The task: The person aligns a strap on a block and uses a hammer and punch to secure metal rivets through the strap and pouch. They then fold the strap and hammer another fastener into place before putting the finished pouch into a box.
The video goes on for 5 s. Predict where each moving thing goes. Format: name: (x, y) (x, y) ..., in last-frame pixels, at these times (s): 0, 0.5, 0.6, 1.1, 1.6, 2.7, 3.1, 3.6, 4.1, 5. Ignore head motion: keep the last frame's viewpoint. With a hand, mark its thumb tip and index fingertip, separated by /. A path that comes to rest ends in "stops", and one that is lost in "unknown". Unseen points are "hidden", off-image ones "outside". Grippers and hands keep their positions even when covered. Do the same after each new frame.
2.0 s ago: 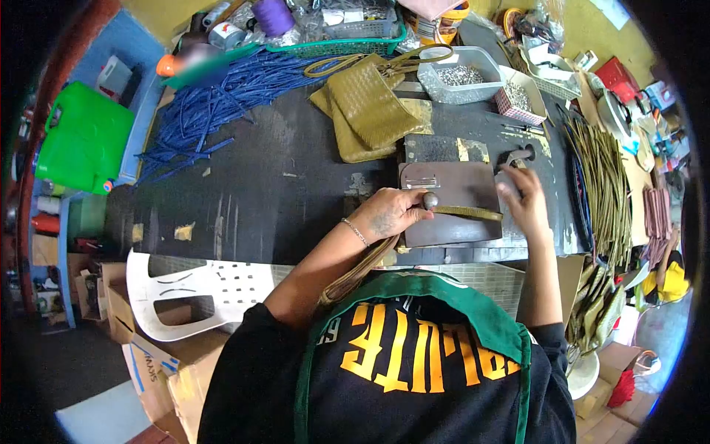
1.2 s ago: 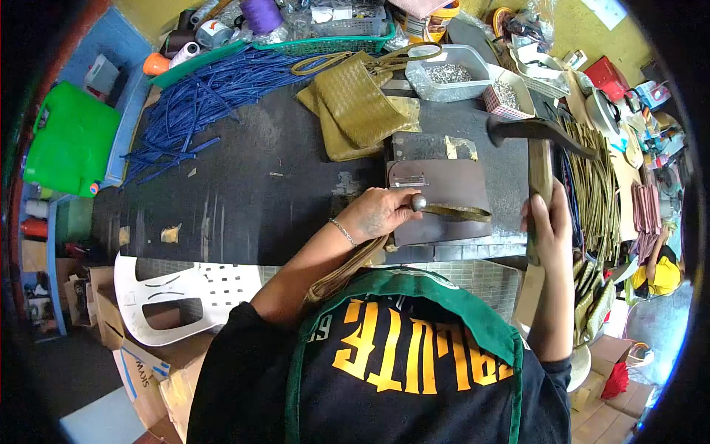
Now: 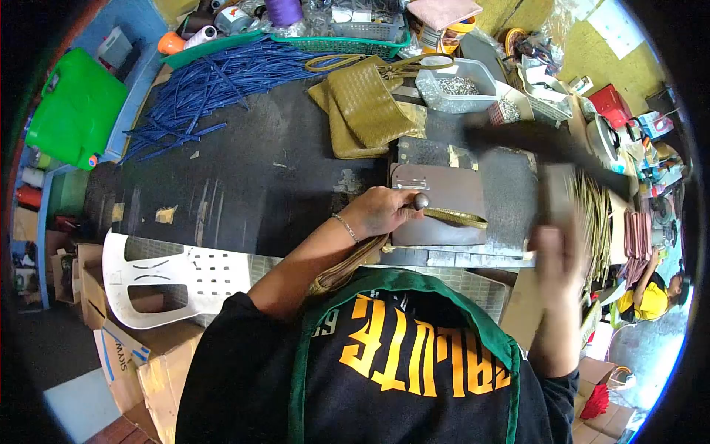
wooden-handled hammer: (558, 186) (550, 177) (534, 191) (507, 184) (512, 200) stops
metal rivet punch: (420, 201) (394, 181) (379, 177) (382, 190) (383, 198) (361, 231) (371, 241) (388, 260) (391, 311) (416, 268)
olive pouch with wrist strap: (351, 263) (345, 263) (342, 259) (334, 263) (331, 268) (319, 311) (320, 316) (306, 340) (305, 343) (380, 346)
left hand: (421, 216)/(421, 200) (403, 187)/(407, 188) (394, 193)/(384, 189) (394, 207)/(381, 202) (393, 214)/(381, 208) (386, 244)/(373, 243) (394, 255)/(375, 257) (402, 283)/(394, 272) (385, 289)/(386, 290) (441, 276)/(423, 286)
right hand: (541, 228)/(549, 203) (544, 205)/(557, 186) (533, 210)/(545, 190) (509, 210)/(516, 187) (485, 231)/(491, 228) (408, 247)/(405, 235) (411, 260)/(418, 236) (421, 285)/(432, 289) (421, 284)/(435, 292) (484, 251)/(471, 248)

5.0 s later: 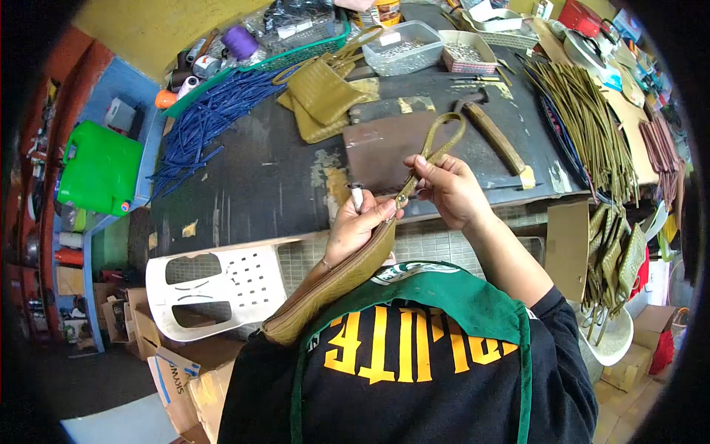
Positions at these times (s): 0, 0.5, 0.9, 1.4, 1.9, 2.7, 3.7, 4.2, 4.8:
wooden-handled hammer: (488, 131) (488, 131) (488, 131) (488, 131) (488, 131) (488, 131) (492, 124) (403, 169) (405, 171)
metal rivet punch: (357, 196) (481, 235) (488, 240) (380, 259) (330, 160) (344, 168) (347, 156) (350, 150) (352, 145)
olive pouch with wrist strap: (338, 280) (460, 311) (464, 317) (394, 291) (326, 199) (291, 166) stops
left hand: (388, 200)/(371, 214) (499, 243)/(486, 250) (496, 246)/(502, 249) (390, 292)/(369, 275) (348, 176)/(336, 156) (349, 170)/(350, 159) (353, 163)/(349, 156) stops
right hand: (419, 160)/(409, 164) (522, 218)/(512, 224) (531, 224)/(520, 230) (451, 185)/(454, 190) (386, 151)/(393, 152) (372, 152)/(393, 163) (495, 161)/(503, 128) (423, 199)/(408, 154) (423, 201)/(410, 160)

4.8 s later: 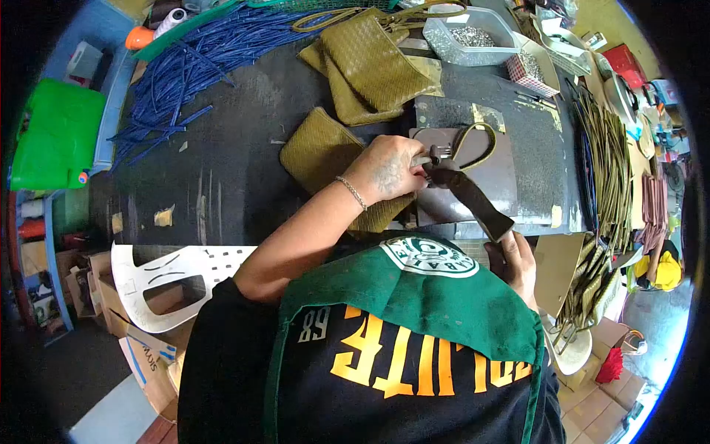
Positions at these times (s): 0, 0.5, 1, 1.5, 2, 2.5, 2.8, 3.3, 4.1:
wooden-handled hammer: (485, 216) (485, 213) (483, 214) (482, 215) (514, 215) (546, 159) (548, 169) stops
metal rivet punch: (424, 159) (422, 158) (423, 158) (423, 158) (423, 163) (427, 189) (420, 190) (390, 187) (413, 185)
olive pouch with wrist strap: (327, 161) (326, 160) (325, 160) (325, 160) (325, 161) (340, 165) (356, 165) (351, 179) (409, 198)
left hand: (424, 181)/(413, 167) (425, 183)/(415, 169) (424, 181)/(418, 165) (423, 183)/(414, 168) (423, 181)/(415, 168) (424, 195)/(418, 187) (423, 197)/(424, 185) (393, 200)/(377, 191) (417, 208)/(407, 197)
right hand: (491, 250)/(503, 215) (487, 248)/(500, 215) (486, 247)/(499, 215) (486, 248)/(496, 219) (509, 244)/(522, 224) (546, 184)/(555, 164) (455, 191)/(450, 172) (465, 191)/(469, 186) (469, 187)/(470, 184)

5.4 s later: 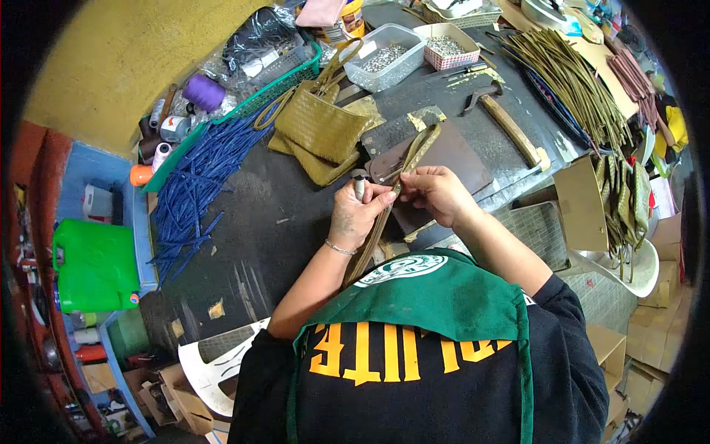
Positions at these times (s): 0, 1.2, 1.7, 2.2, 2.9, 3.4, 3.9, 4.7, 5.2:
metal rivet punch: (359, 185) (556, 155) (608, 129) (608, 126) (553, 191) (555, 206) (311, 165) (256, 83) (196, 248)
olive pouch with wrist strap: (372, 239) (645, 232) (683, 218) (684, 213) (642, 190) (629, 184) (632, 186) (657, 199) hidden
olive pouch with wrist strap: (319, 128) (319, 128) (319, 128) (319, 128) (319, 128) (319, 128) (319, 128) (310, 99) (277, 223)
left hand: (391, 194)/(367, 202) (571, 178)/(561, 169) (615, 134)/(613, 140) (615, 128)/(612, 132) (557, 191)/(557, 187) (570, 211)/(564, 205) (340, 153)/(332, 156) (285, 83)/(268, 89) (244, 228)/(221, 255)
right hand: (402, 174)/(404, 184) (545, 216)/(551, 184) (608, 212)/(609, 198) (612, 209)/(611, 197) (640, 213)/(640, 215) (622, 198)/(632, 186) (641, 189)/(649, 185) (526, 162)/(525, 118) (367, 193)/(335, 171)

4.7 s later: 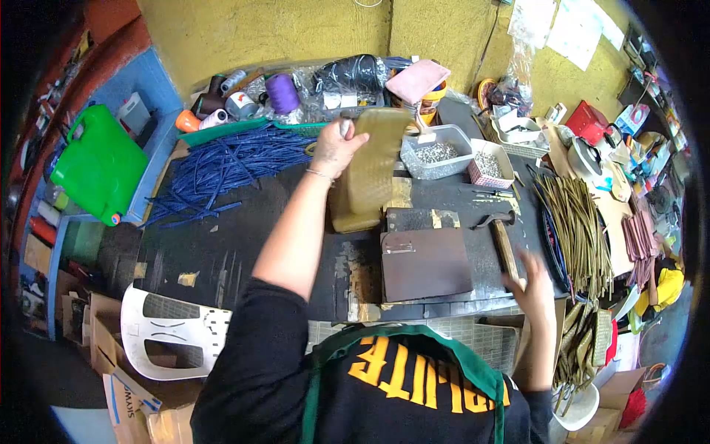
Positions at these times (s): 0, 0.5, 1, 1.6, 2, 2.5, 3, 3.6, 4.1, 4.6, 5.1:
metal rivet punch: (345, 127) (247, 226) (324, 263) (415, 243) (373, 259) (377, 294) (392, 247) (393, 264) (394, 255) (400, 257) (400, 262)
olive pouch with wrist strap: (373, 161) (309, 243) (356, 259) (389, 286) (330, 273) (360, 294) (342, 297) (334, 309) (345, 302) (347, 302) (356, 301)
left hand: (365, 140)/(351, 137) (291, 234)/(264, 243) (341, 264)/(335, 260) (428, 267)/(416, 260) (370, 267)/(358, 260) (359, 299)/(360, 295) (386, 272)/(380, 258) (392, 270)/(390, 263) (399, 270)/(398, 259) (408, 266)/(405, 262) (408, 270)/(407, 264)
right hand: (506, 283)/(520, 251) (387, 257)/(373, 230) (435, 254)/(430, 247) (450, 245)/(449, 235) (440, 251)/(430, 245) (436, 269)/(421, 261) (434, 271)/(420, 262) (424, 277)/(413, 266) stops

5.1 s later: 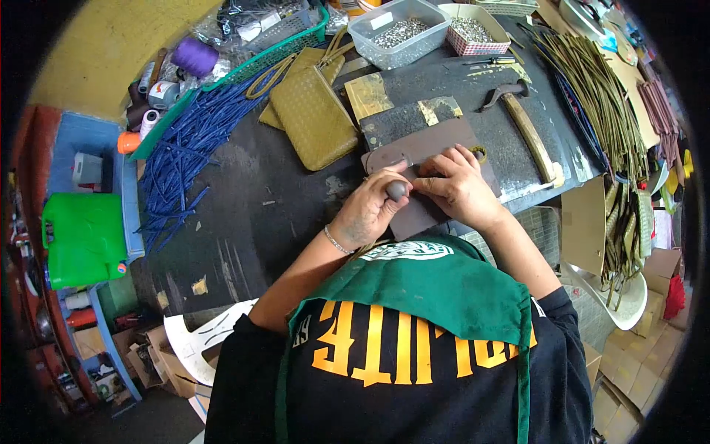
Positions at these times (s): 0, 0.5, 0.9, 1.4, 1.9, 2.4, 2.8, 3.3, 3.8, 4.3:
wooden-handled hammer: (526, 129) (519, 118) (545, 94) (622, 109) (505, 174) (629, 145) (553, 98) (514, 110) (527, 127) (527, 127)
metal rivet punch: (395, 191) (401, 189) (400, 188) (399, 185) (400, 185) (399, 185) (352, 165) (364, 182) (376, 220) (472, 261)
olive pouch with wrist strap: (361, 251) (331, 280) (325, 290) (329, 289) (330, 288) (335, 288) (346, 264) (347, 264) (359, 294) (454, 335)
left hand: (407, 199)/(405, 189) (407, 199)/(408, 185) (407, 199)/(410, 180) (406, 198)/(408, 186) (406, 196)/(405, 187) (405, 195)/(409, 186) (374, 181)/(374, 182) (375, 193)/(375, 196) (388, 233)/(387, 232) (492, 269)/(484, 273)
right hand: (431, 194)/(419, 185) (508, 142)/(518, 116) (540, 113)/(544, 100) (579, 211)/(594, 136) (491, 222)/(506, 165) (539, 224)/(538, 166) (550, 128)/(558, 103) (521, 133)/(524, 104) (415, 202)/(398, 207) (516, 245)/(498, 235)

